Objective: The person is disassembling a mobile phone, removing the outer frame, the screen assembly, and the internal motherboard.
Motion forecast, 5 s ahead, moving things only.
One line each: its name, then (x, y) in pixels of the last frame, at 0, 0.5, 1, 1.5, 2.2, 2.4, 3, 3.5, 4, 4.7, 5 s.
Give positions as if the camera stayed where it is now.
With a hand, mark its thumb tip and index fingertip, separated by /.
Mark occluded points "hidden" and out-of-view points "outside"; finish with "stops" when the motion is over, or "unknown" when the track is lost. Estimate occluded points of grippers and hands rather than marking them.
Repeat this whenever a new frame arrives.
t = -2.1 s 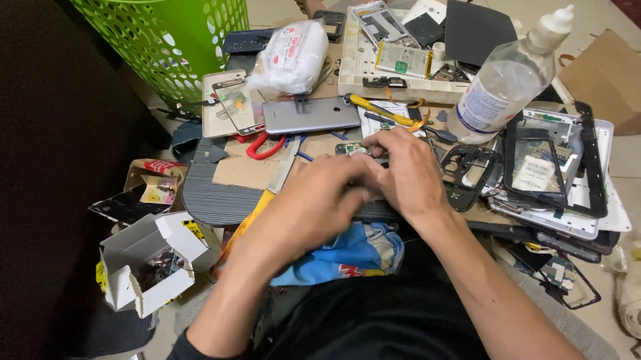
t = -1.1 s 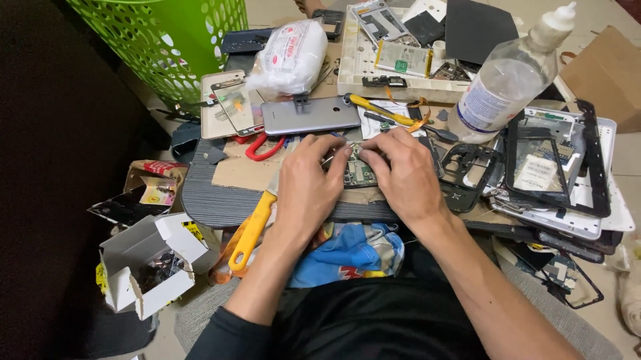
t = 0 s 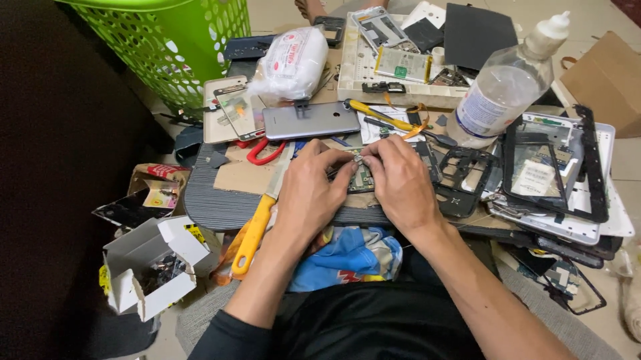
thin metal tweezers: (335, 167) (336, 168) (328, 160) hidden hidden hidden hidden (333, 161) (329, 155) (301, 137) (321, 148)
left hand: (353, 168)/(352, 162) (352, 169)/(349, 164) (340, 162)/(336, 161) (334, 156)/(334, 158) (339, 158)/(333, 158) (343, 159)/(336, 160) (342, 165)/(335, 166) (342, 164)/(336, 163) (334, 163)/(335, 153) (323, 139)/(328, 142) (340, 156)/(344, 147)
right hand: (367, 158)/(364, 157) (366, 157)/(364, 158) (361, 158)/(358, 146) (360, 158)/(354, 150) (363, 157)/(354, 153) (363, 155)/(356, 152) (361, 158)/(352, 150) (360, 154)/(354, 144) (363, 160)/(361, 157) (363, 162)/(356, 151) (362, 165)/(363, 154)

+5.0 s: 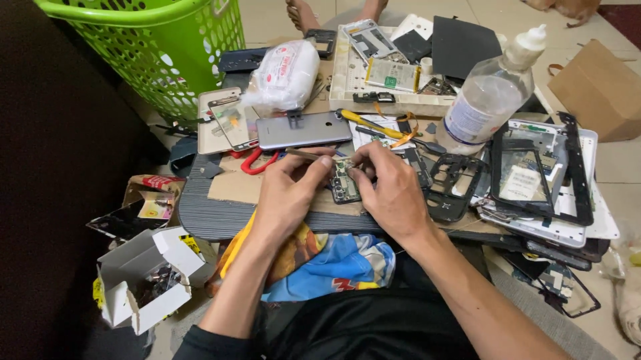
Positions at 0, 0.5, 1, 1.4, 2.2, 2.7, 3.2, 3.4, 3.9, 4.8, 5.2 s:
thin metal tweezers: (311, 156) (309, 161) (316, 163) (310, 161) (318, 168) hidden hidden hidden hidden (334, 156) (336, 157)
left hand: (330, 164)/(334, 155) (328, 166)/(329, 156) (332, 169)/(334, 162) (326, 168)/(330, 157) (333, 168)/(338, 161) (340, 166)/(343, 163) (338, 166)/(341, 165) (352, 163)/(355, 162) (346, 160)/(348, 158) stops
right hand: (352, 172)/(353, 161) (353, 170)/(359, 166) (344, 177)/(349, 168) (351, 172)/(356, 170) (347, 175)/(347, 146) (350, 173)/(348, 141) (350, 172)/(351, 138) (349, 171)/(351, 137) (350, 177)/(351, 138) (357, 170)/(349, 141) (376, 168)/(357, 138)

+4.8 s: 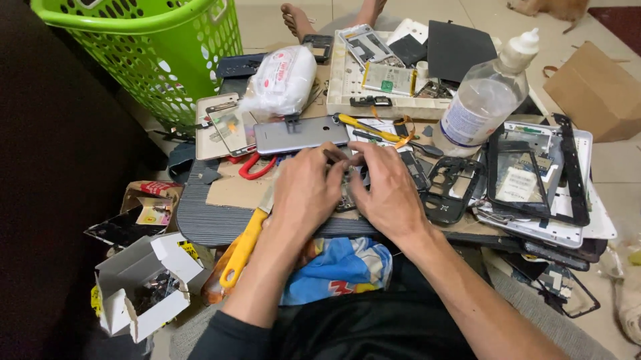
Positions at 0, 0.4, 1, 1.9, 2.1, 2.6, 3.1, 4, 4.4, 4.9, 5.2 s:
thin metal tweezers: (334, 160) (335, 161) (337, 157) (335, 168) (334, 166) (334, 166) (327, 166) (314, 164) (326, 172) (327, 169) (325, 166)
left hand: (342, 168)/(343, 161) (345, 166)/(345, 160) (347, 165)/(349, 158) (344, 175)/(347, 169) (343, 175)/(345, 168) (339, 177)/(342, 171) (340, 177)/(343, 169) (327, 172)/(327, 166) (339, 179)/(343, 174) (334, 176)/(339, 172) (332, 173)/(337, 170)
right hand: (357, 173)/(348, 145) (376, 171)/(356, 142) (375, 167)/(358, 146) (372, 169)/(354, 161) stops

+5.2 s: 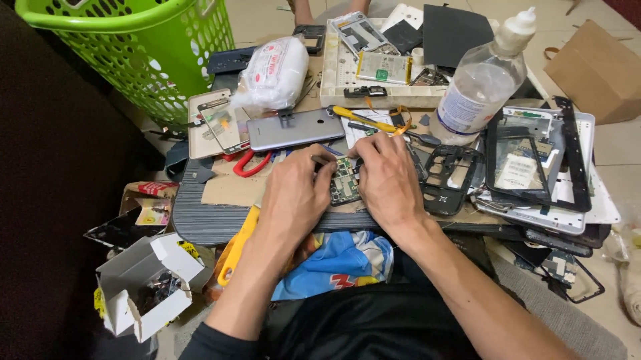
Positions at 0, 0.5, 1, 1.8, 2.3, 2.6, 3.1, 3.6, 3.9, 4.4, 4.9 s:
thin metal tweezers: (322, 161) (322, 168) (322, 166) (325, 166) (309, 151) (312, 156) (312, 158) (317, 158) (333, 160) (333, 152) (333, 159)
left hand: (328, 168)/(334, 164) (334, 174)/(338, 169) (329, 171)/(336, 166) (335, 173)/(340, 170) (323, 158)/(326, 152) (331, 163)/(338, 158) (331, 167)/(336, 156) (330, 160)/(336, 156) (343, 165)/(349, 159) stops
right hand: (369, 161)/(351, 158) (369, 161)/(351, 157) (369, 163)/(352, 158) (368, 162)/(352, 157) (368, 160)/(352, 152) (337, 174)/(345, 154) (343, 169)/(346, 161) (342, 168)/(346, 141) (366, 168)/(352, 157) stops

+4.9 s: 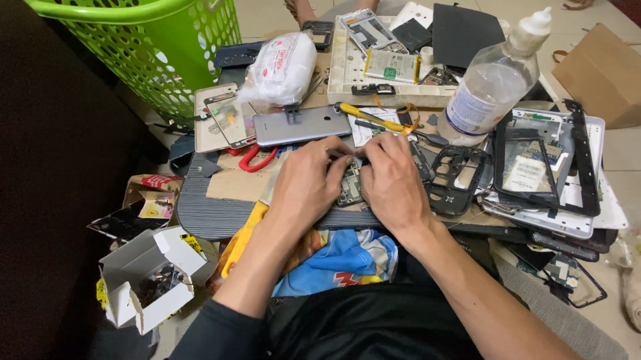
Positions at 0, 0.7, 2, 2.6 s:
opened phone with exposed green motherboard: (363, 178) (364, 176) (365, 165) (369, 162)
thin metal tweezers: (339, 155) (337, 175) (326, 158) (341, 169)
left hand: (345, 160)/(351, 154) (347, 182)/(352, 177) (341, 163)/(343, 152) (352, 177)/(355, 170)
right hand: (370, 163)/(356, 157) (371, 162)/(354, 156) (349, 165)/(352, 158) (369, 150)/(366, 142)

